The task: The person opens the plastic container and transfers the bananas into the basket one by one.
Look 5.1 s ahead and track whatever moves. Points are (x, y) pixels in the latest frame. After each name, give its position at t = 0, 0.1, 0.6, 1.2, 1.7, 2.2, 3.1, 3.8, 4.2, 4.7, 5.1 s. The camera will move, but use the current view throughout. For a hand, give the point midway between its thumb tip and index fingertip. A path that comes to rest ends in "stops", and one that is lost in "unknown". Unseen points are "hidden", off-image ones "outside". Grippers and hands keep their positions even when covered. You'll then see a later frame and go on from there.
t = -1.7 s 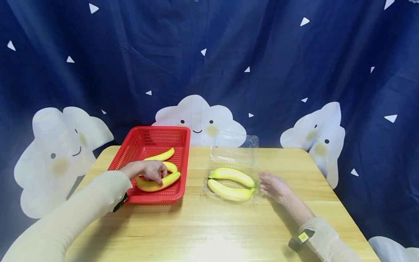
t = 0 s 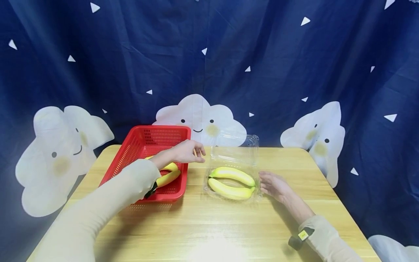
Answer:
yellow banana: (230, 192) (230, 192) (230, 192) (230, 192) (230, 192) (230, 192) (232, 193) (231, 193) (231, 190) (232, 184) (230, 178)
left hand: (203, 160) (205, 160) (215, 165) (223, 173) (229, 181) (233, 187) (232, 193) (232, 193) (232, 191) (232, 185) (229, 179)

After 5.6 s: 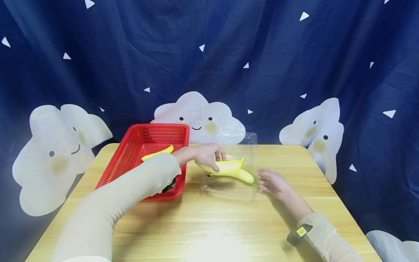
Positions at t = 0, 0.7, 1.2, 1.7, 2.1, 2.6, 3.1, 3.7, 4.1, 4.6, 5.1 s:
yellow banana: (222, 167) (206, 154) (185, 149) (175, 146) (167, 147) (163, 152) (161, 154) stops
left hand: (221, 167) (204, 155) (185, 149) (174, 147) (167, 147) (162, 152) (161, 155) (160, 155) (160, 154) (160, 151) (174, 142)

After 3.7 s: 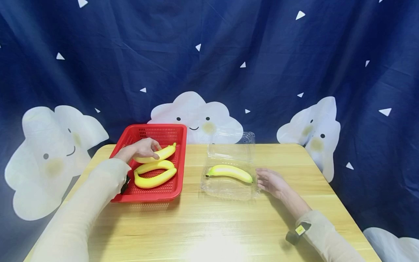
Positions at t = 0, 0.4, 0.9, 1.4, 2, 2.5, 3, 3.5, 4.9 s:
left hand: (157, 156) (157, 155) (157, 152) (171, 143) (196, 147) (213, 155) (221, 163) (229, 166) (231, 173)

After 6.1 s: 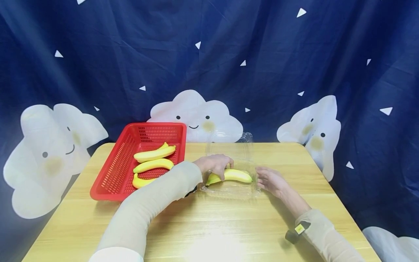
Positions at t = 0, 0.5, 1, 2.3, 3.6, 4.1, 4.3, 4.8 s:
yellow banana with green tips: (229, 175) (229, 174) (231, 170) (225, 154) (174, 143) (159, 150) (158, 152) (155, 157)
left hand: (227, 176) (227, 175) (228, 171) (222, 155) (171, 145) (157, 150) (155, 153) (152, 158)

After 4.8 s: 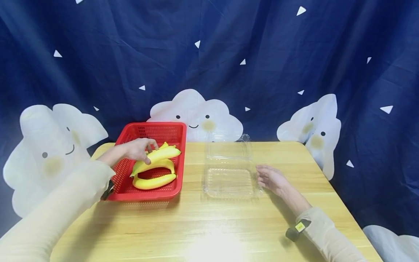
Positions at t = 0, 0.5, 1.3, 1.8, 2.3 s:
yellow banana with green tips: (155, 156) (153, 162) (152, 166) (152, 166) (152, 173)
left hand: (152, 158) (150, 163) (149, 167) (150, 168) (150, 165)

